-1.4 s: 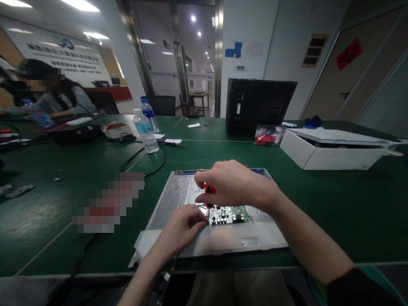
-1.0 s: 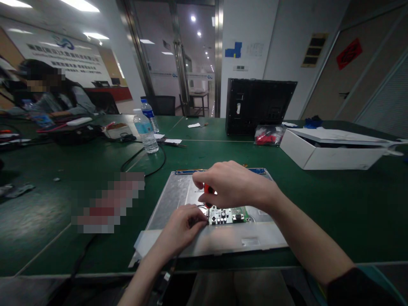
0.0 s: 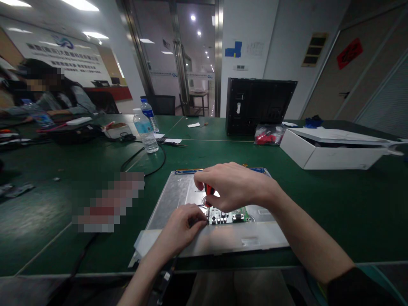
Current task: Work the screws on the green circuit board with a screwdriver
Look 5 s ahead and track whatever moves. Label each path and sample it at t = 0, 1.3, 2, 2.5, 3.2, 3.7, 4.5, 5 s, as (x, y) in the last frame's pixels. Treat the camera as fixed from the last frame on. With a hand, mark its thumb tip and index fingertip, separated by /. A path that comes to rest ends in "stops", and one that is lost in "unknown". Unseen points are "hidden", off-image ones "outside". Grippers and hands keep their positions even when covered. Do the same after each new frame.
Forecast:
right hand: (210, 198)/(203, 193) (214, 198)/(203, 193) (206, 198)/(204, 189) (204, 198)/(205, 189) (206, 202)/(200, 189) stops

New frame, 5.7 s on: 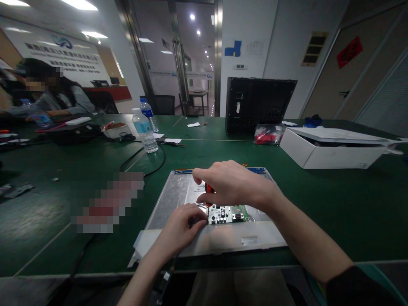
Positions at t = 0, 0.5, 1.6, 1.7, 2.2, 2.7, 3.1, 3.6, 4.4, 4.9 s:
right hand: (202, 199)/(198, 186) (201, 199)/(197, 186) (198, 194)/(193, 186) (200, 196)/(194, 187) (196, 187)/(207, 188) (197, 207)/(196, 190) (200, 198)/(201, 192) (194, 197)/(208, 193) (204, 194)/(198, 187) (195, 196)/(205, 190)

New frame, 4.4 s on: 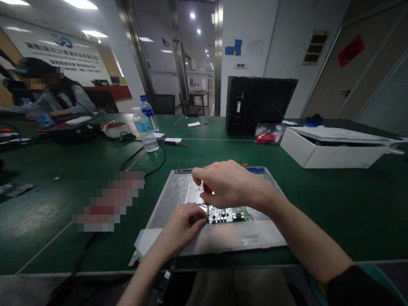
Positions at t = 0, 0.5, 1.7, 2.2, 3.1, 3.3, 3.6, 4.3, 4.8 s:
right hand: (204, 193)/(199, 187) (195, 195)/(205, 189) (197, 198)/(202, 186) (204, 198)/(195, 185) (200, 195)/(203, 190) (205, 198)/(197, 188) (195, 198)/(207, 195) (201, 194)/(204, 189) (195, 199)/(204, 191)

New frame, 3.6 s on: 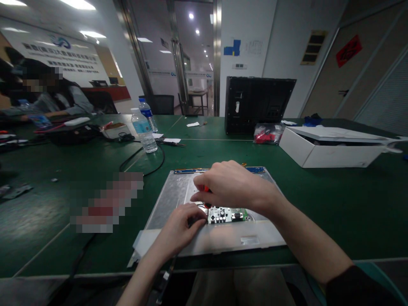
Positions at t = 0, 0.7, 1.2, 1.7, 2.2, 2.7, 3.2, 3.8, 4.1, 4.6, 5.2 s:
right hand: (194, 199)/(205, 195) (200, 194)/(203, 189) (194, 200)/(203, 191) (195, 201)/(202, 192) (202, 198)/(202, 189) (204, 194)/(202, 186) (205, 193)/(200, 186) (204, 193)/(202, 188) (195, 199)/(207, 196) (197, 202)/(199, 192) (195, 199)/(203, 190)

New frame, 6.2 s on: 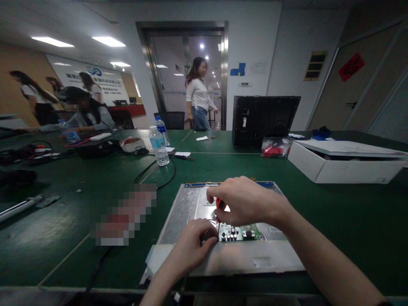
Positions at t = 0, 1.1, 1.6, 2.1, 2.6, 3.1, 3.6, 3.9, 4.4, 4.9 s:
right hand: (219, 213)/(213, 207) (219, 211)/(210, 200) (216, 209)/(214, 201) (208, 209)/(220, 207) (209, 214)/(218, 207) (212, 213)/(215, 205) (210, 215)/(215, 205) (212, 210)/(216, 206) (220, 210)/(214, 206) (217, 212)/(212, 207)

